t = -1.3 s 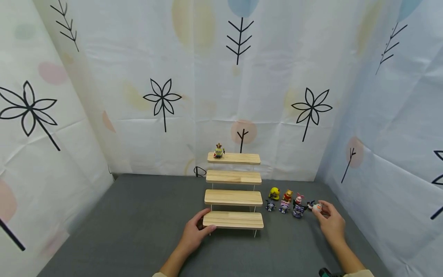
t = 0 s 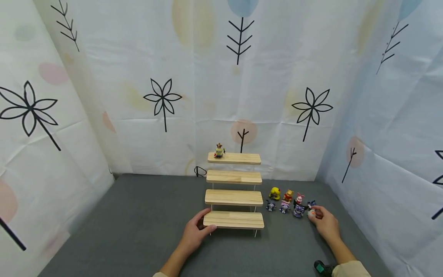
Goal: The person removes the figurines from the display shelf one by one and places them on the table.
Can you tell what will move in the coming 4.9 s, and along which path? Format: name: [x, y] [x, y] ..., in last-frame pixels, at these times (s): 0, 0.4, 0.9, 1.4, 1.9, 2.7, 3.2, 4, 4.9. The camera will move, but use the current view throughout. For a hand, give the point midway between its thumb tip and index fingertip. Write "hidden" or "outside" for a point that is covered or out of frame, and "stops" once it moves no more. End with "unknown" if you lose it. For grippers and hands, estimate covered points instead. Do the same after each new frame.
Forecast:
right hand: [312, 213] [313, 213] [318, 214] [316, 204] [296, 190] [266, 169] [246, 159] [221, 151] [215, 151]

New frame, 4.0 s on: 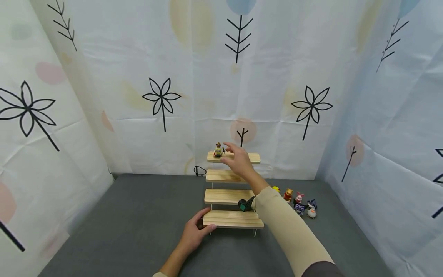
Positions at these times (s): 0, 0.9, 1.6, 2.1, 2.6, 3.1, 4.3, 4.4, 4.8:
green and brown figurine: [219, 151] [219, 151] [222, 153] [231, 156] [245, 162] [265, 174] [282, 210] [282, 211] [276, 215]
right hand: [220, 150] [214, 151] [217, 153] [227, 155] [242, 161] [262, 173] [281, 209] [280, 210] [275, 214]

